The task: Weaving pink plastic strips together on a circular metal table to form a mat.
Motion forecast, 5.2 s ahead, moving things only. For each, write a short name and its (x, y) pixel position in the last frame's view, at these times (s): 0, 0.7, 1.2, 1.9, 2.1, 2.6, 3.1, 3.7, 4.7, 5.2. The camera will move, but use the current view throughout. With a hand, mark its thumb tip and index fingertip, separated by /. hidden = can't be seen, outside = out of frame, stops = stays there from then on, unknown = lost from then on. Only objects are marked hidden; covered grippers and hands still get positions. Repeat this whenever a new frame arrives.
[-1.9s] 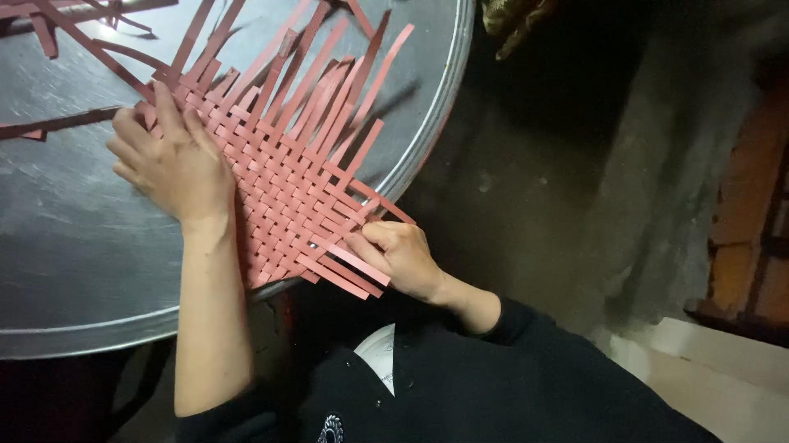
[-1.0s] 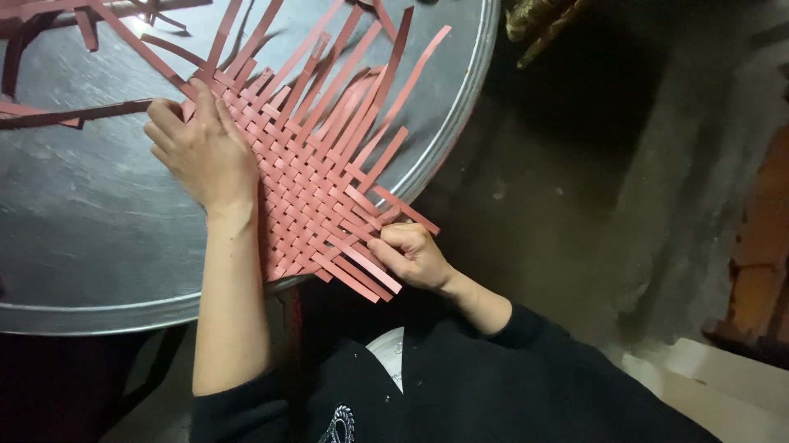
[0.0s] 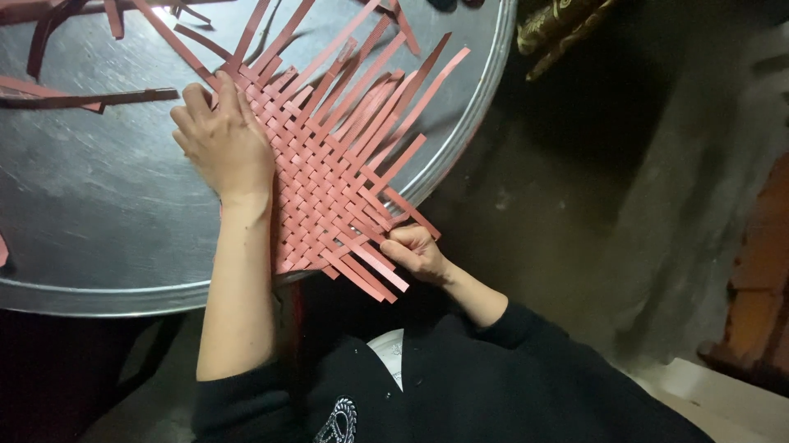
woven pink strip mat: (314, 185) (303, 191) (301, 183) (304, 193) (306, 180) (284, 182) (284, 182) (284, 182) (287, 182) (295, 185)
pink plastic strip: hidden outside outside outside outside outside outside outside outside (169, 18)
left hand: (240, 94)/(222, 78) (226, 99)/(208, 82) (260, 111)/(205, 93) (222, 132)/(215, 120) (217, 120)/(213, 109) (103, 135)/(98, 117) (167, 148)/(176, 134) (148, 77)/(163, 65) (217, 121)/(208, 104) (225, 125)/(210, 108)
right hand: (382, 246)/(409, 258) (367, 192)/(364, 203) (242, 94)/(246, 60) (245, 117)/(235, 87) outside outside outside outside (153, 33)/(154, 34) (179, 72)/(187, 64)

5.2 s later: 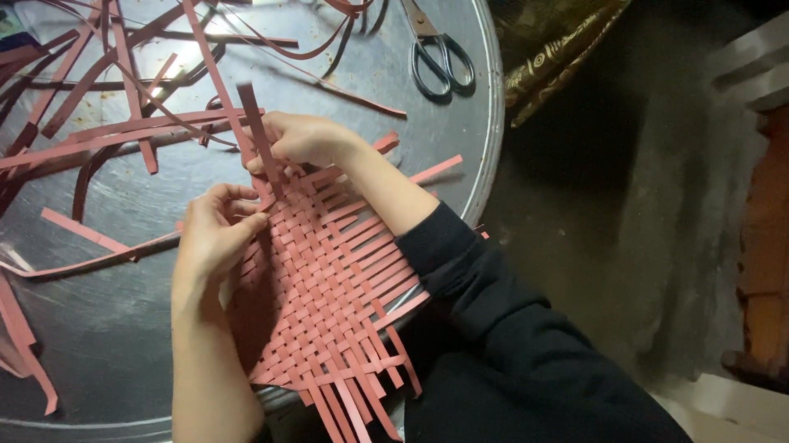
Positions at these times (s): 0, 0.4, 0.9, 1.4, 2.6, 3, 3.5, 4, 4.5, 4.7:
pink plastic strip: (255, 123) (283, 138) (322, 149) (341, 156) (335, 156) (267, 120) (252, 95) (247, 97) (261, 90) (261, 90)
left hand: (264, 219)/(255, 195) (266, 219)/(251, 189) (258, 215)/(243, 193) (259, 219)/(243, 196) (267, 220)/(262, 202) (266, 217)/(267, 202) (269, 194)/(272, 188) (259, 201)/(267, 191) (266, 199)/(271, 182) (270, 207)/(278, 191)
right hand: (247, 175)/(255, 168) (246, 176)/(254, 175) (248, 179)/(249, 175) (250, 194)/(255, 183) (238, 192)/(266, 179) (241, 167)/(257, 168) (285, 68)/(292, 82) (273, 190)/(269, 188) (273, 185)/(271, 179) (278, 190)/(275, 183)

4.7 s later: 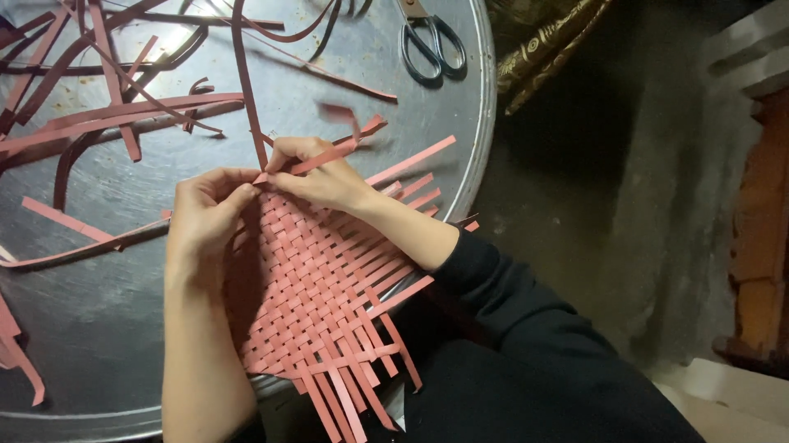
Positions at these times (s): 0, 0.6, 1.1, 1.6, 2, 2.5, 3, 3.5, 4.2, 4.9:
pink plastic strip: (243, 74) (243, 74) (243, 74) (229, 72) (214, 74) (243, 74) (246, 75) (227, 75) (224, 83) (220, 81)
left hand: (259, 197)/(268, 180) (252, 184)/(254, 160) (264, 195)/(253, 164) (261, 171)/(271, 172) (258, 174)/(262, 175) (242, 163)/(261, 184) (267, 168)/(276, 172) (267, 172)/(262, 167) (272, 175)/(264, 171) (278, 177)/(268, 187)
right hand: (267, 179)/(264, 172) (276, 177)/(266, 173) (276, 179)/(264, 167) (290, 160)/(273, 155) (286, 168)/(267, 160) (284, 166)/(276, 173) (278, 171)/(282, 177) (282, 169)/(281, 175) (277, 150)/(281, 134) (276, 147)/(290, 152)

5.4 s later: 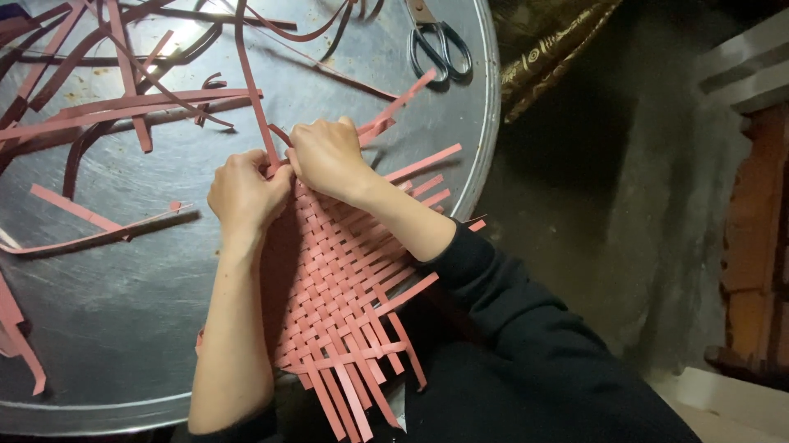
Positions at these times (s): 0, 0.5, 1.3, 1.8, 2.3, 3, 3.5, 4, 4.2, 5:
pink plastic strip: (248, 70) (240, 69) (235, 83) (234, 79) (236, 75) (218, 75) (221, 70) (221, 72) (216, 71) (234, 75)
left hand: (284, 171)/(274, 180) (266, 160)/(273, 165) (273, 181)/(275, 170) (284, 170)/(270, 168) (286, 165)/(279, 162) (290, 166)/(282, 159) (285, 165)/(277, 158) stops
right hand: (293, 154)/(307, 158) (292, 160)/(294, 151) (293, 181)/(288, 162) (294, 180)/(295, 168) (298, 181)/(302, 157) (323, 158)/(304, 156) (309, 164)/(287, 155) (306, 171)/(301, 161) (306, 183)/(307, 170) (313, 161)/(296, 151)

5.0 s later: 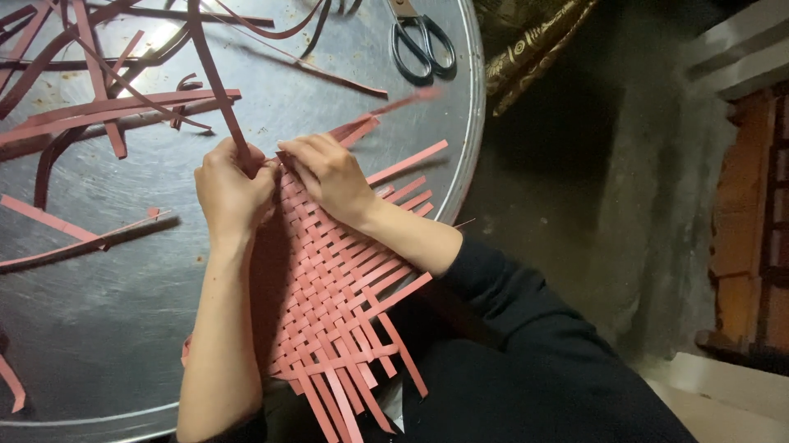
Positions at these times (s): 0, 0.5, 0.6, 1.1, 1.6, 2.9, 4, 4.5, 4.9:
pink plastic strip: (210, 71) (219, 76) (224, 77) (222, 89) stops
left hand: (266, 167)/(262, 162) (269, 166)/(263, 158) (256, 158)/(261, 153) (256, 172)/(246, 159) (246, 181)/(243, 157) (244, 184)/(250, 177) (250, 175)/(249, 166) (243, 162)/(229, 153) (263, 164)/(252, 166)
right hand: (296, 158)/(279, 148) (279, 154)/(279, 140) (281, 156)/(276, 145) (278, 156)/(276, 155) (277, 156)/(279, 157) (264, 199)/(276, 163) (267, 198)/(281, 169) (270, 198)/(278, 163) (280, 195)/(283, 158)

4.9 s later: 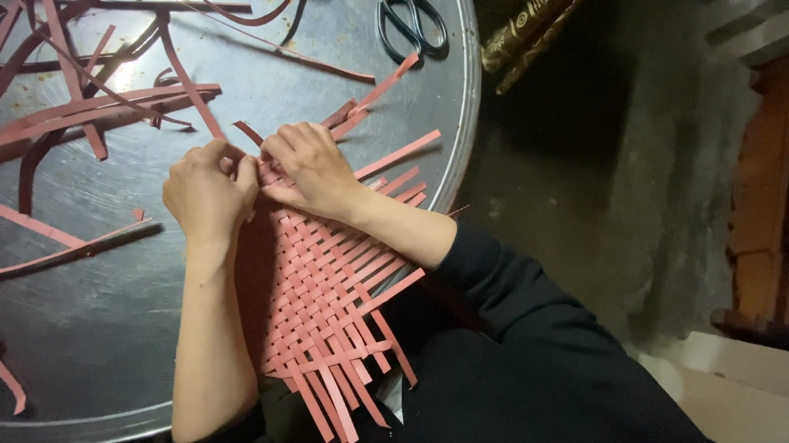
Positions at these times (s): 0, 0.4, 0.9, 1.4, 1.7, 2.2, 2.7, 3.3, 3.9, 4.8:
woven pink strip mat: (296, 273) (295, 272) (290, 273) (282, 284) (282, 284) (282, 284) (282, 284) (282, 284) (289, 283) (290, 282)
pink plastic strip: (187, 84) (187, 80) (169, 85) stops
pink plastic strip: (70, 71) (70, 71) (70, 71) (70, 71) (70, 71) (51, 61) (22, 80) (184, 61) (217, 51) (230, 49)
left hand: (248, 161)/(238, 164) (249, 164)/(243, 161) (177, 153)/(154, 153) (92, 181)/(85, 163) (127, 166)/(120, 170) (112, 164)/(106, 165) (65, 186)/(67, 194) (255, 192)/(233, 181) (255, 202)/(247, 177) (249, 202)/(247, 179)
right hand: (268, 192)/(268, 155) (260, 195)/(272, 159) (264, 184)/(274, 157) (328, 30)/(327, 37) (316, 76)/(320, 79) (269, 91)/(270, 99) (251, 140)/(248, 147) (227, 160)/(226, 169) (239, 153)/(240, 142) (239, 165)/(238, 155)

